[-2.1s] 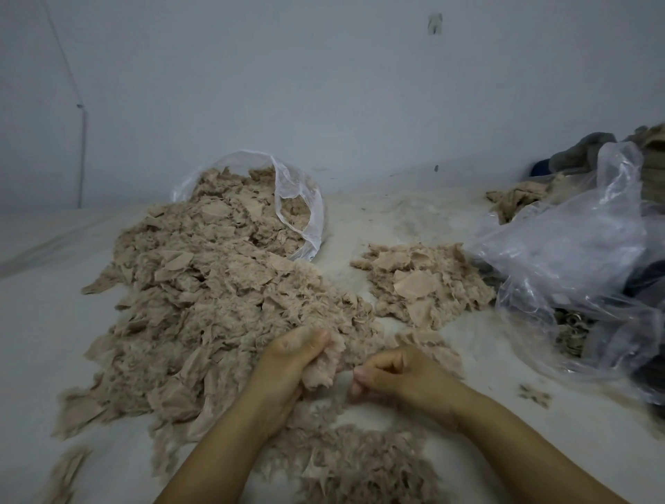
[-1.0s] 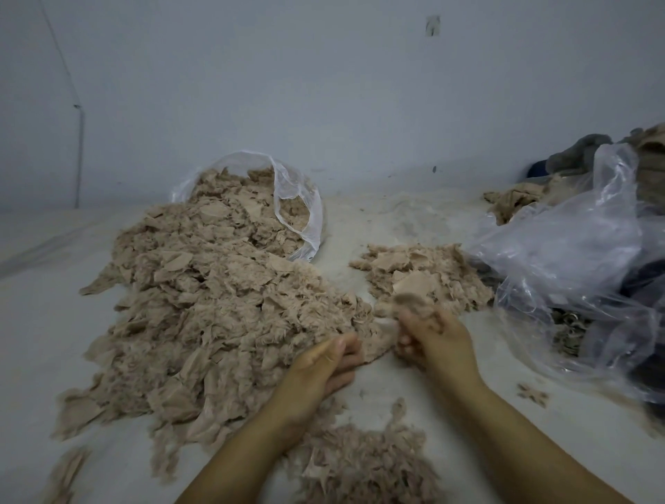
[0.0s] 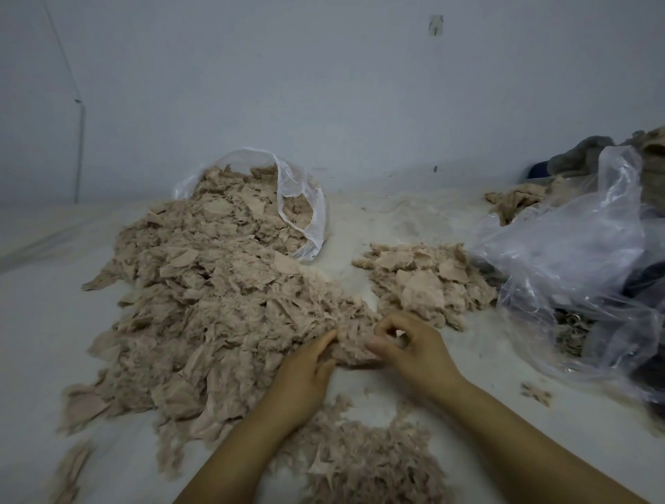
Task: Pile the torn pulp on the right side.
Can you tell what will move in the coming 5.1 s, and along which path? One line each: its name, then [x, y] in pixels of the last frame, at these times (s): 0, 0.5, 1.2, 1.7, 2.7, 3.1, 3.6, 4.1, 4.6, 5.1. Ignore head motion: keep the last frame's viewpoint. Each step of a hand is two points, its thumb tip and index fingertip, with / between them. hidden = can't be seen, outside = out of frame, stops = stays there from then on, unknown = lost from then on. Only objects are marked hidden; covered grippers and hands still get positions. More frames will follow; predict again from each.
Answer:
oval beige pulp flake: [354, 347] [361, 371] [369, 362] [376, 375] [363, 373] [361, 363] [354, 362] [353, 356] [358, 357] [390, 336]
left hand: [334, 350]/[337, 317] [331, 371]/[348, 367] [379, 357]/[366, 314] [372, 355]/[373, 371] [370, 345]/[361, 348] [370, 348]/[360, 343] [343, 326]/[355, 321] [356, 345]/[349, 320] [343, 325]/[351, 344] [366, 343]/[362, 364]
right hand: [366, 339]/[378, 343] [378, 366]/[367, 359] [375, 359]/[376, 337] [374, 347]/[375, 341] [379, 329]/[373, 358] [371, 342]/[367, 338] [362, 351]/[364, 364] [368, 356]/[365, 337] [366, 346]/[372, 358] [393, 318]/[390, 328]

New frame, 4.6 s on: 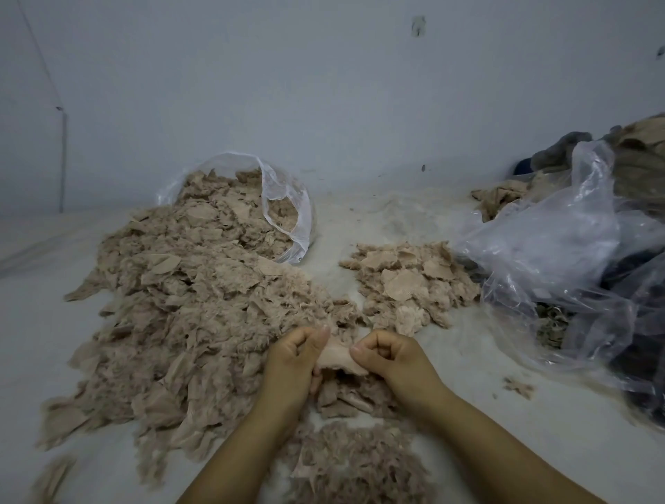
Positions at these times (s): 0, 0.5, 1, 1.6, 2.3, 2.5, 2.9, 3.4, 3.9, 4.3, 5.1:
oval beige pulp flake: [339, 357] [370, 336] [433, 312] stops
thin beige pulp flake: hidden hidden [363, 380] [353, 355] [349, 342] [351, 358] [346, 352] [343, 357] [348, 360] [378, 346] [395, 312]
left hand: [324, 326]/[333, 345] [348, 344]/[344, 365] [361, 368]/[362, 363] [344, 346]/[354, 355] [340, 342]/[342, 332] [344, 341]/[348, 343] [334, 336]/[331, 327] [337, 335]/[328, 327] [340, 335]/[330, 327] [340, 355]/[347, 344] [354, 381]/[360, 344]
right hand: [348, 346]/[354, 358] [375, 318]/[372, 328] [367, 350]/[370, 354] [365, 349]/[360, 326] [357, 342]/[363, 321] [355, 352]/[357, 328] [364, 340]/[358, 351] [339, 364]/[345, 335] [341, 360]/[338, 332] [363, 341]/[373, 340] [360, 362]/[364, 367]

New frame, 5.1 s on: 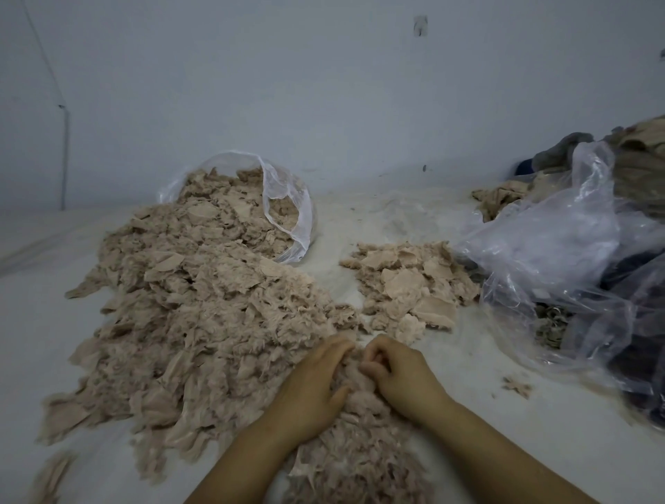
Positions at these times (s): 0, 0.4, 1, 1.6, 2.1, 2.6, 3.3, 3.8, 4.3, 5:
oblong beige pulp flake: [355, 370] [365, 351] [349, 357] [403, 296] [410, 291] stops
broad beige pulp flake: hidden hidden hidden hidden [355, 356] [358, 362] [348, 334] [348, 358] [364, 368] [364, 346]
left hand: [353, 378]/[359, 342] [362, 350]/[347, 318] [326, 329]/[340, 355] [323, 327]/[332, 351] [338, 336]/[339, 326] [326, 333]/[331, 322] [342, 336]/[354, 342] [358, 353]/[357, 362] [357, 358]/[345, 368] [361, 362]/[367, 366]
right hand: [359, 360]/[363, 365] [367, 336]/[371, 321] [352, 354]/[360, 342] [418, 304]/[418, 293] [351, 352]/[356, 360] [381, 327]/[376, 334] [368, 329]/[361, 335] [355, 334]/[343, 353] [360, 343]/[356, 354] [368, 329]/[372, 331]

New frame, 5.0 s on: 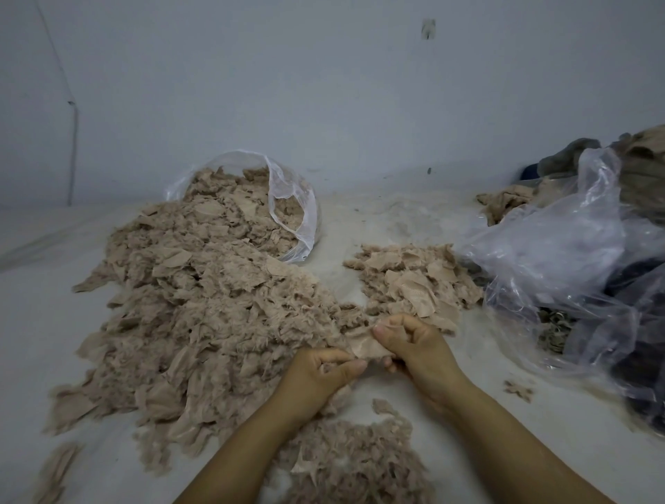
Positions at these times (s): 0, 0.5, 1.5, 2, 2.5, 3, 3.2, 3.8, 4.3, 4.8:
broad beige pulp flake: [368, 346] [427, 293] [426, 303] stops
small oval beige pulp flake: hidden hidden [360, 352] [355, 356] [357, 353] [361, 347] [367, 357] [393, 345] [370, 359] [391, 310]
left hand: [364, 362]/[370, 367] [353, 345]/[355, 367] [365, 366]/[346, 320] [331, 337]/[343, 348] [328, 331]/[340, 350] [330, 331]/[340, 346] [370, 360]/[368, 348] [350, 350]/[352, 367] [352, 346]/[360, 355] [345, 380]/[367, 357]
right hand: [372, 330]/[375, 331] [429, 291]/[413, 293] [375, 343]/[372, 333] [356, 346]/[361, 348] [351, 351]/[354, 341] [357, 343]/[370, 353] [369, 332]/[369, 339] [395, 316]/[398, 334] [369, 340]/[359, 345] [357, 340]/[366, 368]

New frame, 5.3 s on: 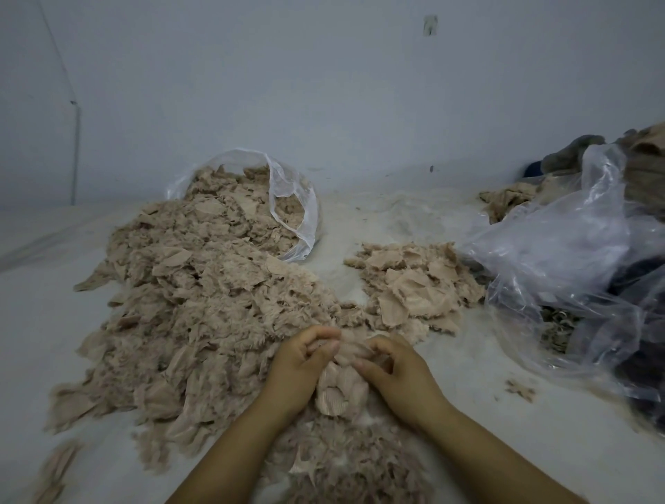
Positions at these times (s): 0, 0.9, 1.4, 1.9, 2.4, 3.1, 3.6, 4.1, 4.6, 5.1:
rough beige pulp scrap: [348, 358] [363, 346] [403, 339] [447, 331] stops
smooth beige pulp flake: hidden hidden hidden [363, 378] [364, 378] [362, 362] [364, 353] [370, 362] [367, 364] [375, 355]
rounded beige pulp flake: hidden hidden hidden [365, 405] [364, 409] [346, 384] [337, 380] [331, 410] stops
left hand: [337, 341]/[344, 333] [369, 368]/[363, 336] [350, 348]/[343, 351] [336, 378]/[354, 339] [350, 356]/[344, 379] [332, 339]/[327, 361] [343, 335]/[344, 360] [361, 353]/[358, 344] [370, 359]/[371, 360] [367, 368]/[375, 379]
right hand: [349, 356]/[355, 354] [367, 329]/[361, 343] [374, 332]/[376, 347] [368, 353]/[373, 370] [365, 341]/[370, 357] [369, 337]/[380, 349] [373, 333]/[377, 335] [368, 334]/[374, 347] [363, 337]/[371, 345] [371, 328]/[378, 337]

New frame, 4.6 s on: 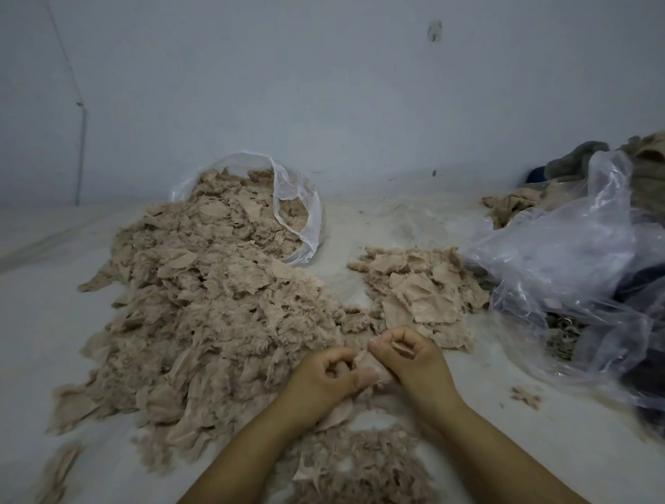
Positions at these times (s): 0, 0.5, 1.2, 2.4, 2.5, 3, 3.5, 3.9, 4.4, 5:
smooth beige pulp flake: [372, 369] [379, 360] [434, 308] [434, 308] [434, 308] [434, 308] [434, 308] hidden hidden hidden
rounded beige pulp flake: [336, 416] [336, 416] [360, 366] [362, 395] [362, 388] [369, 351] [359, 345] [436, 309] stops
crumpled beige pulp piece: hidden hidden hidden hidden hidden hidden hidden [359, 351] [352, 367] [365, 360]
left hand: [375, 364]/[376, 365] [372, 373]/[379, 384] [342, 338]/[348, 350] [360, 359]/[367, 357] [350, 349]/[357, 355] [367, 354]/[363, 347] [342, 340]/[349, 344] [320, 332]/[334, 332] [334, 350]/[353, 332] [343, 331]/[341, 319]
right hand: [367, 342]/[375, 350] [375, 333]/[382, 342] [348, 363]/[364, 374] [347, 377]/[366, 387] [355, 362]/[372, 381] [369, 338]/[367, 342] [362, 354]/[361, 339] [386, 339]/[389, 333] [351, 369]/[349, 375] [375, 330]/[366, 361]

